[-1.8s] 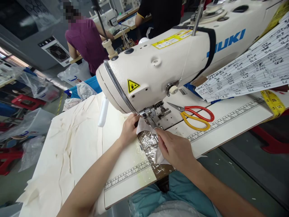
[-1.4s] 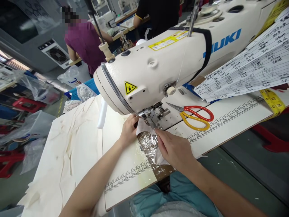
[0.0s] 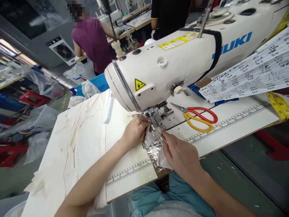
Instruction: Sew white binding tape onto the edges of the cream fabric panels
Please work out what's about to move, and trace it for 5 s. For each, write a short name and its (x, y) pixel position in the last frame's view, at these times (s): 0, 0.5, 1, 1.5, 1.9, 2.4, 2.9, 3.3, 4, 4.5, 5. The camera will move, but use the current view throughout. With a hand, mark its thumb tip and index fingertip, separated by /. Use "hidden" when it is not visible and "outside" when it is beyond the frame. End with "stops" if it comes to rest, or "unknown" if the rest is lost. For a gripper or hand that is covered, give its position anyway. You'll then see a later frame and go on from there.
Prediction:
cream fabric panel: (157, 141) (176, 162) (179, 167) (172, 165) (166, 161) (162, 156) (158, 152) (157, 150) (148, 156) (151, 138) (151, 138)
wooden-handled awl: (160, 134) (200, 181) (199, 176) (189, 166) (182, 159) (174, 149) (167, 141) (164, 139) (148, 158) (158, 131) (157, 129)
left hand: (147, 125)/(151, 125) (149, 132)/(154, 125) (148, 133)/(153, 125) (145, 131)/(152, 123) (144, 127)/(152, 123) (144, 127)/(151, 124) (144, 128)/(151, 125) (146, 129)/(150, 123) (148, 121)/(150, 122) (145, 119)/(147, 122) (145, 118)/(147, 121)
right hand: (167, 140)/(162, 132) (198, 187)/(188, 179) (192, 179)/(186, 174) unknown

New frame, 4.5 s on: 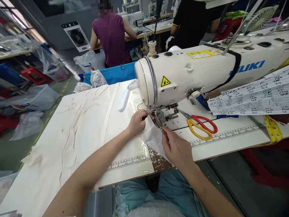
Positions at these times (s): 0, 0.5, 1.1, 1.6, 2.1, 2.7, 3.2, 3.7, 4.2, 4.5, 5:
cream fabric panel: (154, 135) (153, 135) (153, 134) (153, 134) (153, 134) (161, 152) (164, 149) (162, 146) (160, 137) (157, 134) (154, 134)
wooden-handled awl: (162, 130) (161, 128) (161, 127) (160, 127) (160, 128) (176, 162) (174, 157) (170, 150) (166, 144) (163, 138) (165, 142)
left hand: (151, 116)/(151, 120) (151, 116)/(152, 119) (150, 117)/(150, 119) (150, 117)/(151, 118) (150, 117)/(150, 120) (152, 128)/(157, 123) (154, 132)/(158, 122) (156, 136)/(159, 125) (157, 138)/(161, 127) (154, 132)/(157, 123) (150, 128)/(154, 121)
right hand: (164, 135)/(161, 128) (163, 133)/(160, 127) (164, 133)/(161, 126) (163, 133)/(161, 126) (163, 132)/(161, 126) (179, 167)/(172, 163) (179, 162)/(172, 155) (176, 154)/(169, 149) (171, 147)/(165, 144) (168, 142)/(163, 139) (166, 145)/(162, 143)

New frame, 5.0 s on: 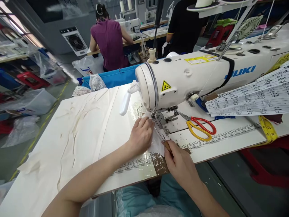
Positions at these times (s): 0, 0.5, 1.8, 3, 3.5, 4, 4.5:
cream fabric panel: (154, 136) (155, 130) (143, 116) (142, 111) stops
cream fabric panel: hidden hidden hidden hidden hidden (72, 175) (70, 169)
wooden-handled awl: (166, 144) (186, 149) (177, 153) (159, 134) hidden hidden hidden
red and yellow scissors: (198, 126) (198, 126) (198, 126) (198, 126) (204, 118) (200, 118) (195, 118)
left hand: (151, 131)/(154, 123) (159, 137)/(158, 127) (159, 137)/(156, 126) (150, 129)/(152, 123) (147, 130)/(149, 122) (54, 180)/(54, 178) (71, 163)/(78, 157)
right hand: (167, 147)/(163, 146) (182, 150)/(178, 147) (171, 151)/(168, 144) (161, 144)/(155, 136) (187, 126)/(180, 119) unknown

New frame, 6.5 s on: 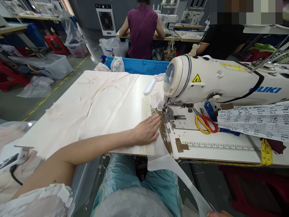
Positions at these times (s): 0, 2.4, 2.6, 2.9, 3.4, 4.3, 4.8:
cream fabric panel: (163, 158) (166, 143) (166, 143) (171, 140) (172, 134) (167, 143) (165, 140)
wooden-handled awl: hidden hidden hidden hidden (200, 175) (178, 159) (178, 154)
left hand: (159, 133)/(161, 121) (164, 124)/(164, 115) (164, 126)/(165, 118) (165, 126)/(165, 119) (165, 127)/(166, 119) (162, 120)/(164, 116) (161, 120)/(163, 114)

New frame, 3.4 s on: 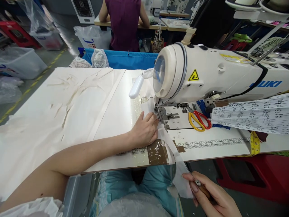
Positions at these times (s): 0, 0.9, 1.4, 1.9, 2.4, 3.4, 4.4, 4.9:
cream fabric panel: (166, 139) (161, 148) (160, 145) (162, 143) (165, 140) (163, 137) (159, 129) (159, 129)
wooden-handled awl: (200, 186) (175, 166) (175, 163) (180, 168) (188, 173) (172, 135) (165, 128) (163, 128)
left hand: (158, 130)/(158, 121) (154, 122)/(156, 117) (153, 122)/(155, 115) (156, 130)/(158, 121) (156, 130)/(158, 121) (157, 116)/(155, 116) stops
right hand: (192, 183)/(182, 174) (170, 164)/(162, 157) (167, 161)/(161, 156) (174, 165)/(168, 159) (181, 172)/(175, 163) (173, 139)/(170, 132) (167, 132)/(164, 126) (166, 131)/(163, 125)

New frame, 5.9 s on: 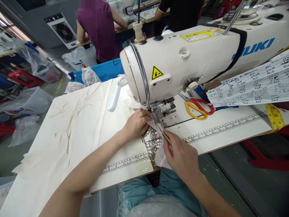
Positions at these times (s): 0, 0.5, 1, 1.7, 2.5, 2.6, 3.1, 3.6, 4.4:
cream fabric panel: (158, 134) (172, 157) (179, 166) (169, 166) (163, 155) (162, 153) (159, 148) (157, 145) (153, 136)
wooden-handled awl: (165, 136) (191, 177) (200, 180) (185, 170) (178, 149) (177, 146) (171, 137) (168, 134) (167, 133)
left hand: (146, 121)/(152, 121) (150, 126)/(154, 122) (150, 131)/(155, 123) (145, 127)/(152, 119) (145, 121)/(151, 117) (145, 121)/(152, 119) (146, 124)/(152, 120) (146, 124)/(151, 117) (149, 114)/(148, 117)
right hand: (167, 140)/(164, 134) (184, 184)/(180, 184) (191, 180)/(185, 176) (176, 173)/(170, 169) (169, 151)/(165, 148) (168, 148)/(164, 145) (163, 139)/(160, 137) (162, 136)/(159, 135) (166, 137)/(165, 130)

